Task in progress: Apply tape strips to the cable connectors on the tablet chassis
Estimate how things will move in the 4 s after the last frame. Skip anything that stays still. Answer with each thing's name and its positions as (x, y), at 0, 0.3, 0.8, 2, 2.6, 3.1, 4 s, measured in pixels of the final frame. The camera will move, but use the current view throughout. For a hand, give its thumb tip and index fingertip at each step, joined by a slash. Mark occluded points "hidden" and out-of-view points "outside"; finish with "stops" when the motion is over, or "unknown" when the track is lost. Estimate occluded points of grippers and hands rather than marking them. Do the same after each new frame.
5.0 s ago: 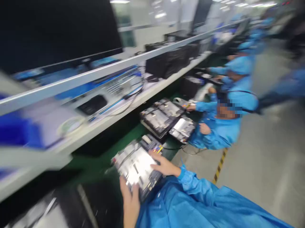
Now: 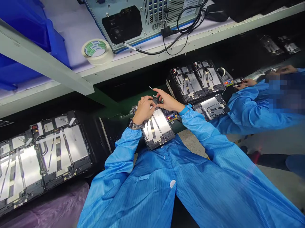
small white tape strip: (155, 97) (155, 96) (158, 94) (151, 104) hidden hidden hidden
small white tape strip: (151, 88) (148, 87) (156, 81) (142, 91) (159, 91) (164, 85) (127, 106)
left hand: (155, 107)/(155, 108) (154, 107)/(155, 108) (154, 107)/(152, 103) (154, 107)/(151, 101) (156, 106)/(151, 103) (146, 99)/(142, 96) (137, 116)/(132, 112)
right hand: (158, 105)/(153, 89) (157, 104)/(150, 88) (159, 99)/(157, 83) (156, 107)/(145, 90) (154, 106)/(158, 92) (160, 100)/(164, 88) (140, 111)/(130, 106)

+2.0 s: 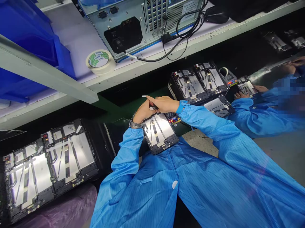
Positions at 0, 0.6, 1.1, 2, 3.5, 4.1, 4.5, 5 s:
small white tape strip: (144, 96) (161, 95) (165, 89) (130, 112) (139, 119) (140, 119) stops
left hand: (157, 111)/(153, 106) (159, 111)/(153, 108) (148, 104)/(144, 101) (140, 121)/(135, 117) (140, 121)/(139, 116) stops
right hand: (158, 111)/(147, 95) (157, 110)/(160, 96) (163, 105)/(166, 93) (143, 116)/(133, 112) (145, 119)/(142, 119) (147, 115)/(143, 118) (148, 120)/(142, 119) (149, 119)/(142, 120)

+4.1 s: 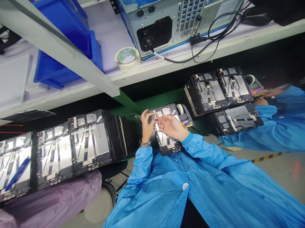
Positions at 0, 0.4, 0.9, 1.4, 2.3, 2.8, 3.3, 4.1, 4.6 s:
open tablet chassis with silver battery: (169, 130) (169, 130) (169, 130) (168, 130) (48, 163) (39, 168) (47, 157) stops
small white tape strip: hidden hidden hidden (172, 110) (53, 130) hidden hidden hidden hidden
left hand: (154, 120)/(155, 116) (154, 119)/(155, 116) (154, 118)/(155, 116) (156, 128)/(147, 119) (23, 182)/(16, 172) (5, 166)/(22, 168) (102, 160)/(102, 150) (154, 128)/(154, 125) (159, 122)/(160, 120)
right hand: (162, 115)/(158, 117) (164, 121)/(157, 119) (164, 119)/(156, 119) (181, 131)/(180, 122) (170, 135)/(164, 128) (188, 124)/(185, 120) (195, 124)/(196, 127) (187, 128)/(189, 130) (185, 127)/(190, 130)

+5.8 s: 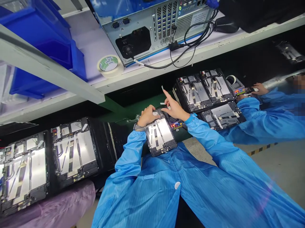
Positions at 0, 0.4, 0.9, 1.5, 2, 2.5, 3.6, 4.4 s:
small white tape strip: (163, 104) (156, 113) (155, 113) (159, 114) (160, 114) hidden hidden hidden
small white tape strip: (163, 87) (151, 99) (150, 99) (167, 98) (162, 100) (133, 111) (142, 123) (143, 123)
left hand: (159, 116)/(155, 110) (159, 116)/(155, 111) (159, 116)/(155, 111) (161, 118)/(155, 111) (136, 120)/(135, 115) (143, 123)/(139, 118) (143, 123)/(137, 116) (143, 123)/(144, 120)
right hand: (163, 109)/(163, 90) (162, 114)/(152, 101) (161, 115)/(151, 101) (162, 115)/(167, 100) (159, 118)/(162, 102) (144, 119)/(136, 113) (146, 127)/(144, 123) (148, 123)/(144, 122)

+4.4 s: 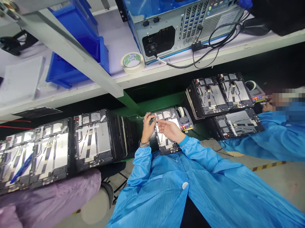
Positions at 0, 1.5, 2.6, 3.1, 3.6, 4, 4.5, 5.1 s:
open tablet chassis with silver battery: (167, 131) (169, 131) (147, 135) (150, 135) (152, 126) stops
small white tape strip: hidden hidden hidden (187, 131) (186, 133) (189, 131) (174, 106) (169, 112)
small white tape strip: hidden hidden hidden hidden (189, 132) (198, 124) (175, 97) (170, 101)
left hand: (155, 121)/(156, 118) (159, 131)/(153, 123) (141, 134)/(136, 129) (144, 133)/(138, 130) (155, 115)/(153, 111) (170, 117)/(165, 109) (170, 115)/(169, 108) (171, 114)/(168, 108)
right hand: (161, 121)/(158, 120) (180, 135)/(180, 127) (195, 135)/(194, 135) (187, 130)/(188, 133) (185, 131)/(189, 132) (192, 132)/(198, 128) (174, 113)/(176, 99) (175, 114)/(171, 104)

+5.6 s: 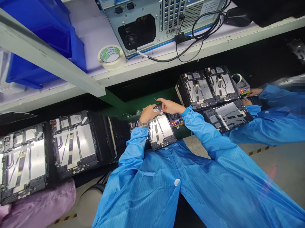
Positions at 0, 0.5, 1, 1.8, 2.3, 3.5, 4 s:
open tablet chassis with silver battery: (133, 126) (133, 126) (133, 126) (133, 126) (133, 126) (132, 142) (124, 147)
small white tape strip: (155, 99) (154, 99) (154, 99) (165, 94) (164, 98) (158, 125) (173, 125)
left hand: (160, 112)/(157, 105) (160, 112)/(157, 105) (161, 112)/(157, 105) (160, 118)/(159, 107) (154, 119)/(153, 111) (127, 151)/(122, 146) (116, 167)/(109, 156)
right hand: (164, 111)/(156, 101) (164, 111)/(155, 101) (162, 113)/(155, 101) (163, 107)/(165, 97) (163, 115)/(164, 100) (165, 136)/(165, 121) (174, 128)/(176, 122)

